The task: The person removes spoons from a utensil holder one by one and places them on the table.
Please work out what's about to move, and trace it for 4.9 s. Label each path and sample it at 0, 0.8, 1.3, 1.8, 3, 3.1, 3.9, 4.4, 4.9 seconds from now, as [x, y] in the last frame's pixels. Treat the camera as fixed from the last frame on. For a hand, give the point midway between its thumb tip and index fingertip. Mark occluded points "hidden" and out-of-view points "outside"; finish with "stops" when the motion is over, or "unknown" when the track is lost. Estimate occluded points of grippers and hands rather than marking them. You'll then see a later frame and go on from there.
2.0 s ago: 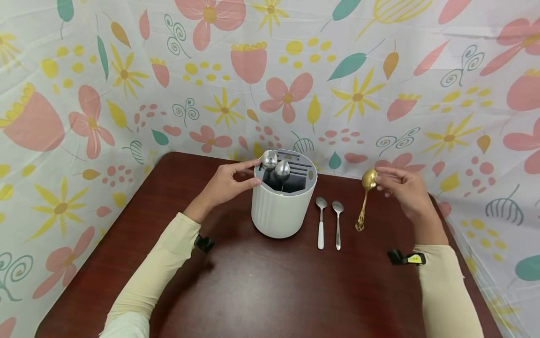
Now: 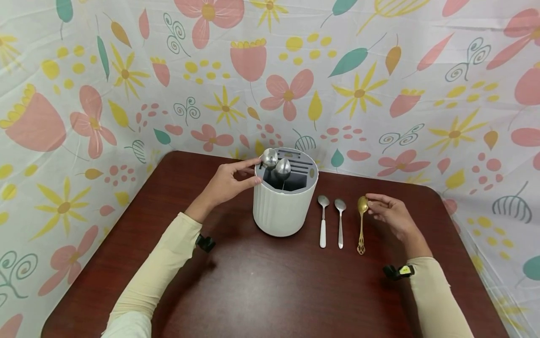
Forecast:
right hand: [375, 199] [369, 200] [368, 201] [372, 205] [367, 170] [361, 166] [315, 161] [303, 167] [296, 167]

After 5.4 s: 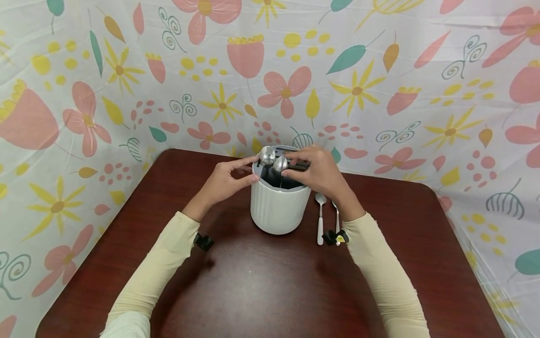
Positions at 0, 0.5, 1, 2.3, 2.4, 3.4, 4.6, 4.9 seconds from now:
oval silver spoon: [280, 167] [278, 168] [277, 169] [278, 168] [278, 167] [286, 152] [350, 136] [366, 145]
right hand: [291, 166] [292, 170] [291, 172] [292, 165] [291, 163] [307, 133] [379, 107] [395, 116]

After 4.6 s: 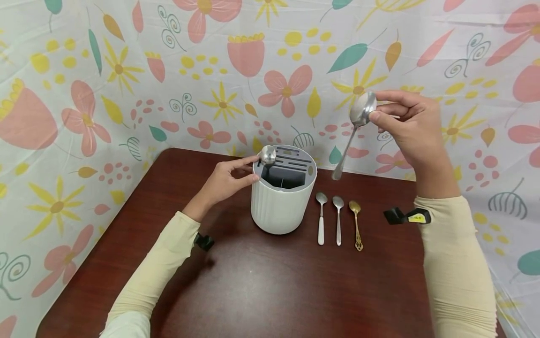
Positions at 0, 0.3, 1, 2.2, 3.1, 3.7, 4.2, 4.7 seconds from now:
oval silver spoon: [352, 135] [368, 145] [384, 173] [384, 210] [379, 219] [379, 221] [376, 224] [375, 224]
right hand: [381, 106] [397, 116] [408, 147] [399, 186] [393, 196] [392, 199] [387, 200] [385, 202]

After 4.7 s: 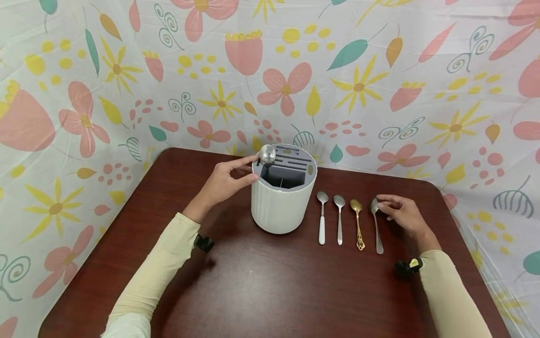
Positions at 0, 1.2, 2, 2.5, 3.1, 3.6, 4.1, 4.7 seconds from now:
right hand: [387, 200] [400, 198] [383, 173] [347, 157] [308, 149] [286, 149] [281, 154] [278, 156]

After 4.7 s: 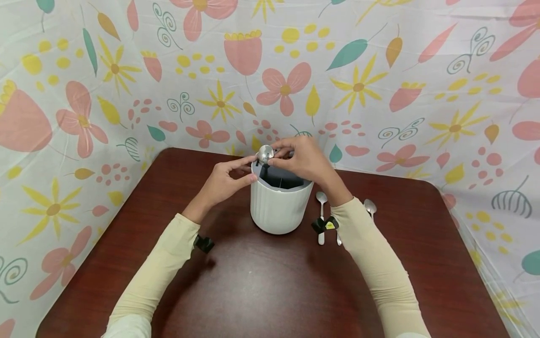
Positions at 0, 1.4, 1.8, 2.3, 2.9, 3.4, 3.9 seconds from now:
long round-bowled silver spoon: [265, 159] [273, 155] [273, 148] [286, 128] [319, 119] [354, 131] [379, 154]
right hand: [277, 156] [286, 142] [290, 128] [310, 100] [345, 85] [382, 99] [405, 124]

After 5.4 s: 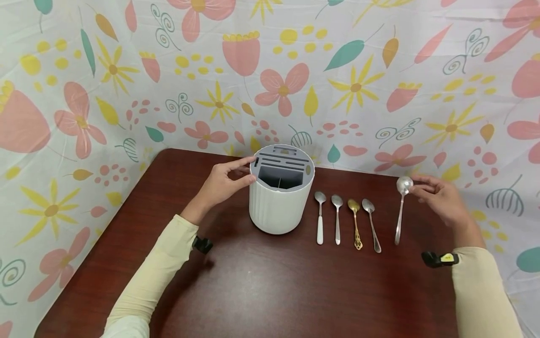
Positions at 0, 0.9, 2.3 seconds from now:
long round-bowled silver spoon: [401, 210] [399, 220] [392, 228]
right hand: [418, 183] [413, 193] [400, 200]

